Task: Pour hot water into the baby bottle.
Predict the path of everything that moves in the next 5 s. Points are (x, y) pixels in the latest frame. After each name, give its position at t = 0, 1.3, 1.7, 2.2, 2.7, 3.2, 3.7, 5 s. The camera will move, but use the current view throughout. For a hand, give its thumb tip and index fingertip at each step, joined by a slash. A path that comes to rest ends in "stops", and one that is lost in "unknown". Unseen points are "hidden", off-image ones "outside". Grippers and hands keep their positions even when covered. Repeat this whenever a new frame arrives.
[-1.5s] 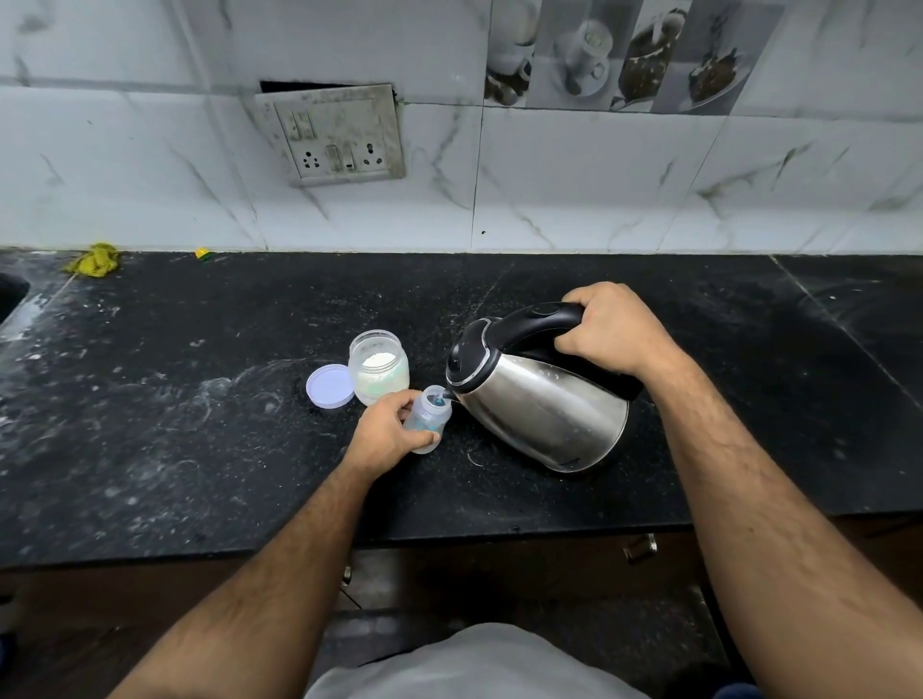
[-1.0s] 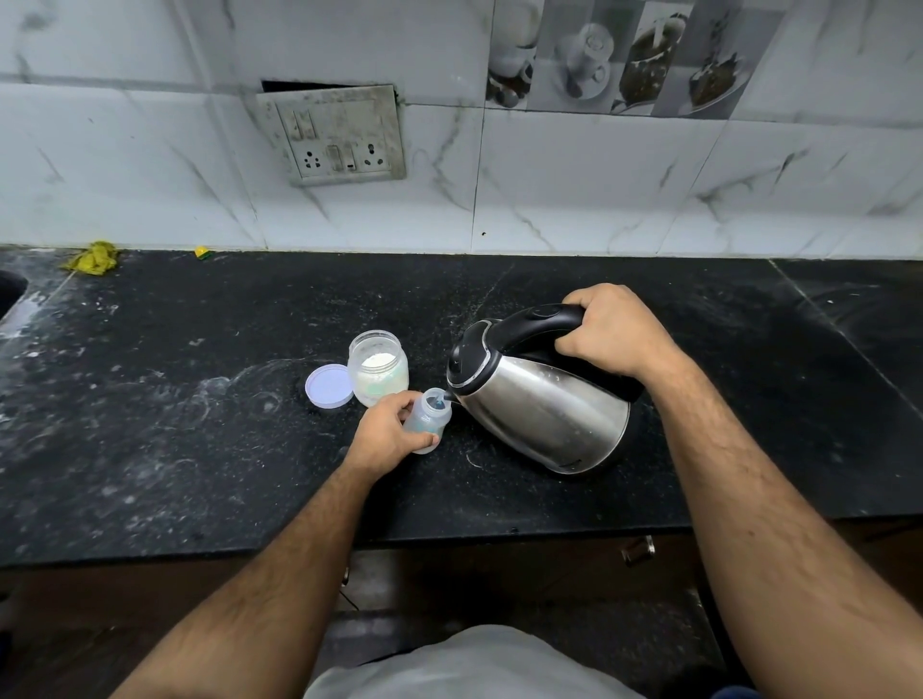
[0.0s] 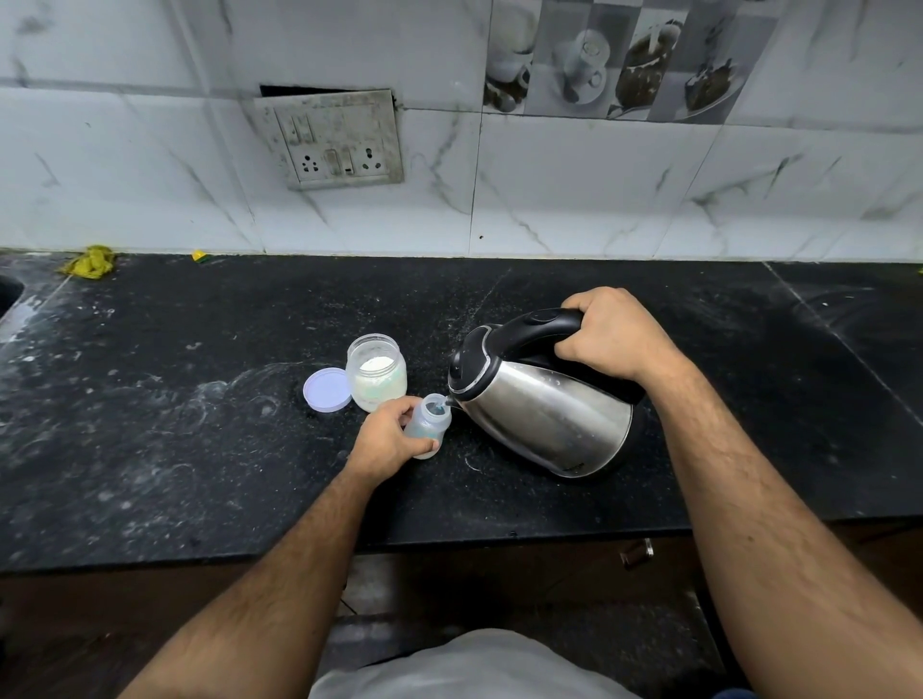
steel electric kettle: (547, 408) (547, 404) (547, 404) (546, 403) (541, 402) (530, 327) (494, 258) (483, 287)
clear baby bottle: (428, 425) (429, 426) (428, 426) (429, 426) (435, 420) (442, 417) (445, 412) (450, 410)
left hand: (438, 449)/(432, 413) (438, 449)/(432, 411) (435, 449)/(431, 412) (437, 449)/(431, 412) (447, 439)/(437, 403) (453, 437)/(443, 402) (453, 433)/(448, 395) (457, 431)/(451, 394)
right hand: (564, 348)/(565, 344) (563, 341)/(562, 338) (563, 342)/(561, 339) (563, 340)/(561, 337) (574, 347)/(576, 342) (590, 298)/(598, 286) (543, 248)/(558, 225) (558, 312)/(564, 293)

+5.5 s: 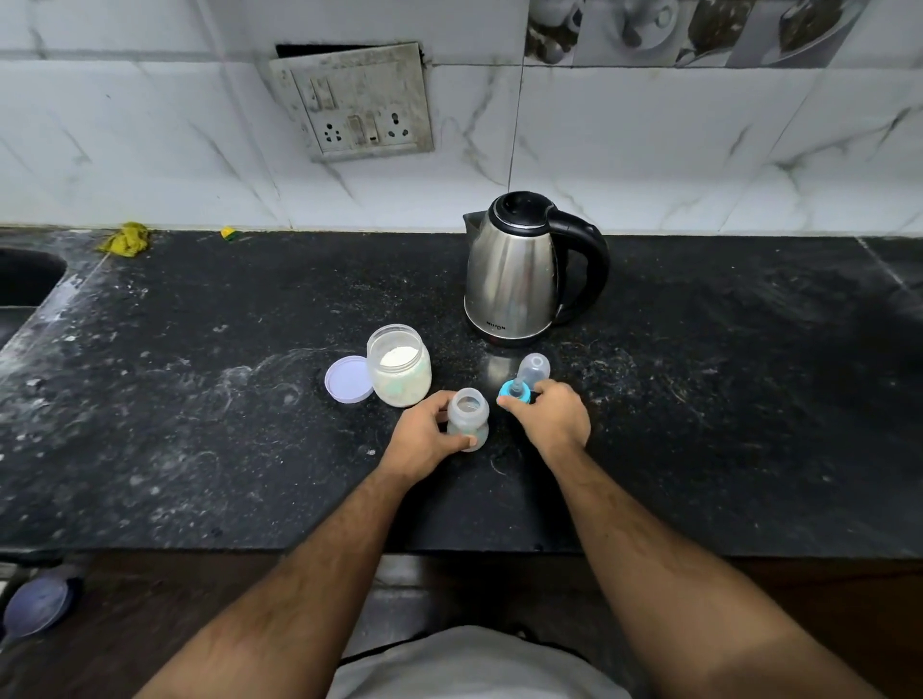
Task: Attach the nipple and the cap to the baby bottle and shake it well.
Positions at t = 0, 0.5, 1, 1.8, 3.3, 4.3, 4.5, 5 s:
clear baby bottle: (467, 421) (469, 422) (484, 434) stops
nipple with blue ring: (515, 392) (522, 396) (498, 398) (489, 405) stops
left hand: (474, 445)/(469, 402) (473, 447)/(468, 403) (492, 454)/(484, 415) (492, 454)/(483, 417) (493, 454)/(484, 414) (492, 453)/(484, 416) (493, 453)/(491, 407) (488, 452)/(493, 410)
right hand: (499, 394)/(531, 393) (513, 406)/(528, 411) (496, 418)/(496, 394) (468, 422)/(513, 404) (489, 434)/(471, 381) (474, 429)/(495, 399) (488, 439)/(471, 391) (468, 425)/(493, 402)

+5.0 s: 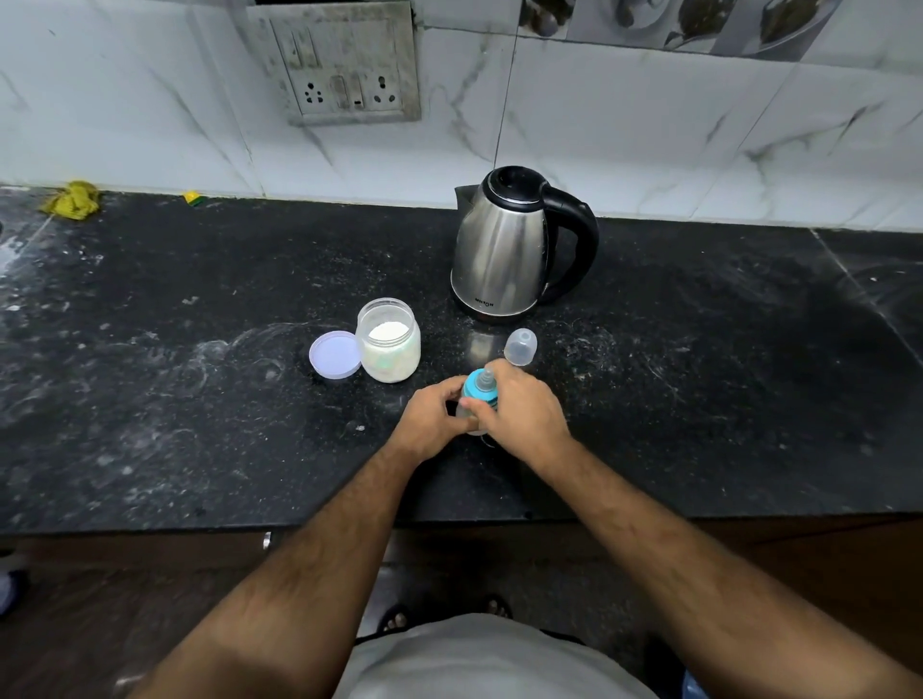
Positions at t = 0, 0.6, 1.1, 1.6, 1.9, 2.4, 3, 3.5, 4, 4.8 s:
clear dome bottle cap: (521, 346) (521, 346) (521, 346) (521, 346) (525, 345) (524, 344) (503, 373) (484, 390) stops
left hand: (481, 426)/(484, 385) (482, 423)/(483, 386) (478, 422)/(485, 387) (476, 433)/(458, 375) (472, 426)/(465, 381) (466, 419)/(468, 381) (465, 418)/(466, 384) (465, 417)/(468, 384) (465, 417)/(468, 385) (441, 430)/(439, 397)
right hand: (463, 399)/(486, 377) (466, 399)/(476, 371) (461, 391)/(484, 375) (531, 394)/(530, 362) (515, 361)/(544, 323) (511, 355)/(526, 339) (501, 381)/(508, 339) (488, 399)/(491, 352) (487, 400)/(491, 354) (477, 429)/(521, 359)

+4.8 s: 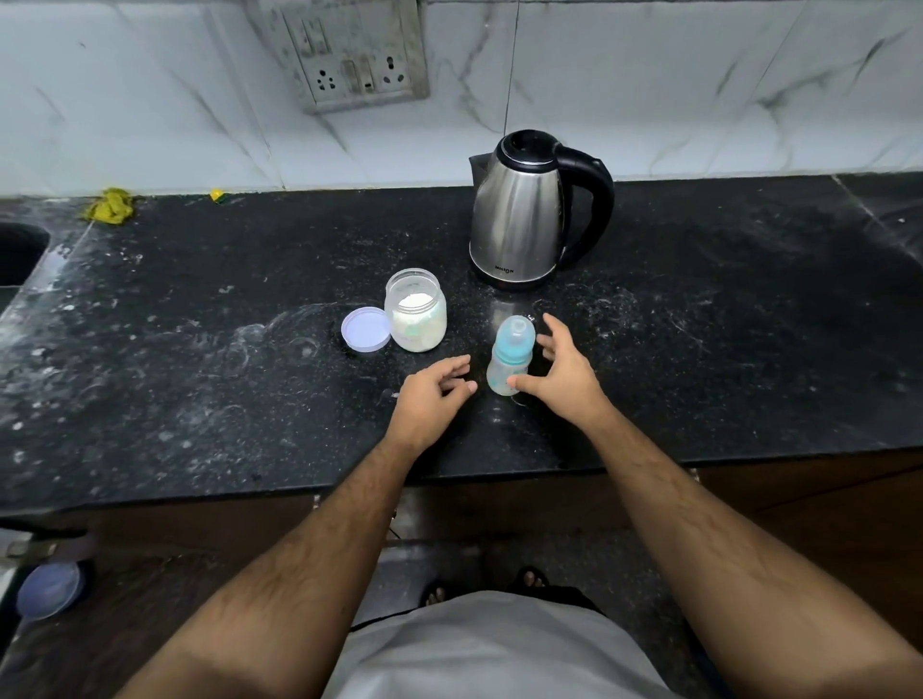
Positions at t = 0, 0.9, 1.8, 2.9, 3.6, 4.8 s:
clear baby bottle: (506, 373) (574, 375) (602, 352) (598, 370) (586, 392) (594, 383)
nipple with blue ring: (513, 344) (591, 331) (629, 302) (632, 319) (609, 337) (622, 329)
clear dome bottle cap: (516, 334) (602, 315) (644, 287) (648, 306) (622, 320) (637, 314)
left hand: (473, 388)/(468, 358) (515, 440)/(484, 389) (505, 422)/(475, 381) stops
right hand: (508, 385)/(545, 317) (567, 364)/(584, 335) (607, 327)/(653, 268) (609, 344)/(652, 289) (592, 361)/(630, 298) (603, 351)/(641, 294)

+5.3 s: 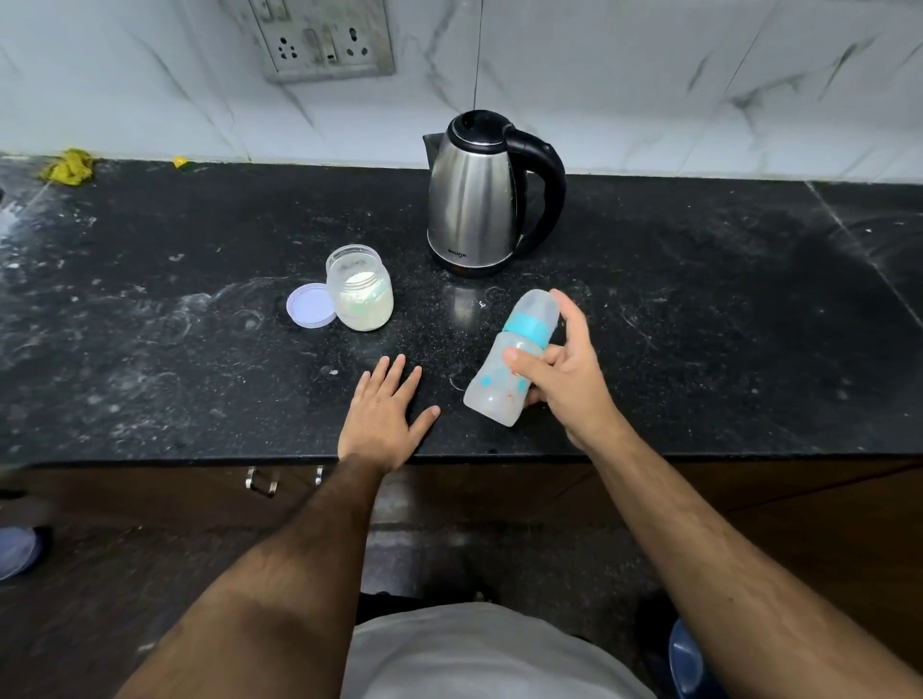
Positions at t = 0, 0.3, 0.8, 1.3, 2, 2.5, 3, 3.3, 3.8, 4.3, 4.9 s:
clear baby bottle: (503, 382) (505, 382) (514, 359) (531, 334) (509, 372) (518, 358) (526, 343) (527, 345) (518, 360) (505, 378) (507, 361)
nipple with blue ring: (528, 327) (528, 328) (548, 309) (576, 294) (539, 319) (555, 312) (572, 303) (573, 306) (551, 309) (527, 319) (540, 306)
clear dome bottle cap: (535, 310) (535, 309) (558, 293) (589, 281) (547, 302) (567, 298) (585, 292) (586, 294) (563, 293) (535, 299) (552, 287)
right hand: (510, 346)/(554, 293) (513, 347)/(557, 291) (525, 326)/(574, 280) (544, 310)/(594, 274) (519, 335)/(562, 286) (529, 328)/(575, 286) (538, 314)/(586, 282) (539, 317)/(586, 286) (528, 325)/(575, 280) (510, 340)/(552, 279) (516, 337)/(566, 271)

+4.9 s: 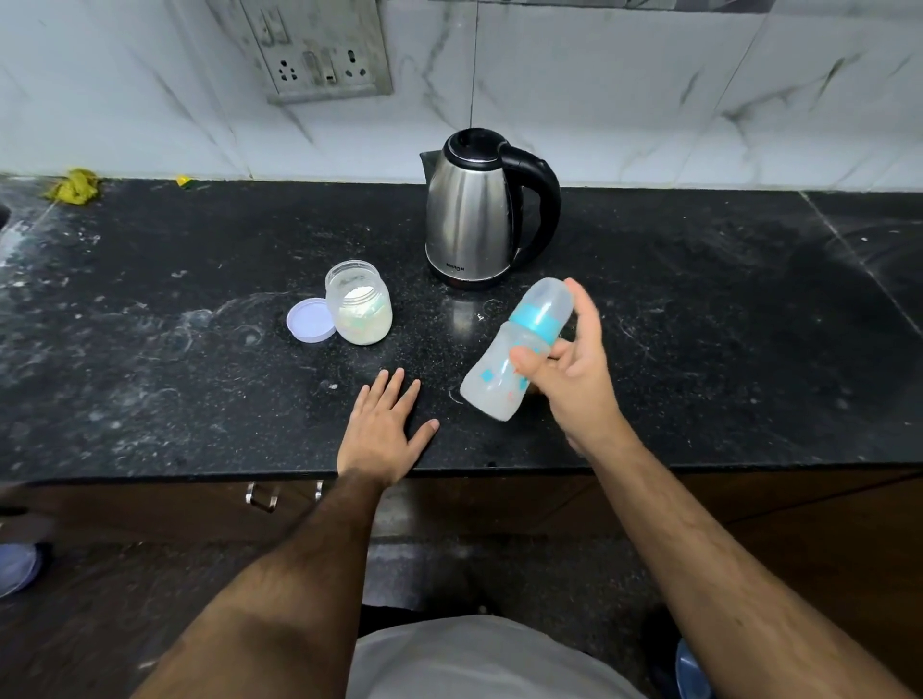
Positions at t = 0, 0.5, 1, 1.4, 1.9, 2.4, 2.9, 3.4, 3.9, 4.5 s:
clear baby bottle: (503, 375) (497, 382) (501, 374) (504, 375) (498, 389) (499, 384) (502, 380) (510, 375) (523, 382) (518, 369)
left hand: (434, 417)/(414, 377) (434, 416)/(412, 376) (433, 416)/(414, 376) (433, 416)/(413, 376) (434, 416)/(414, 377) (434, 418)/(414, 378) (434, 417)/(414, 377) (433, 416)/(413, 377) (437, 418)/(413, 378) (469, 359)/(468, 335)
right hand: (512, 351)/(561, 286) (509, 355)/(555, 287) (512, 350)/(560, 292) (511, 351)/(560, 287) (509, 361)/(554, 295) (510, 354)/(557, 296) (511, 348)/(556, 291) (522, 347)/(567, 292) (531, 362)/(584, 291) (520, 365)/(535, 304)

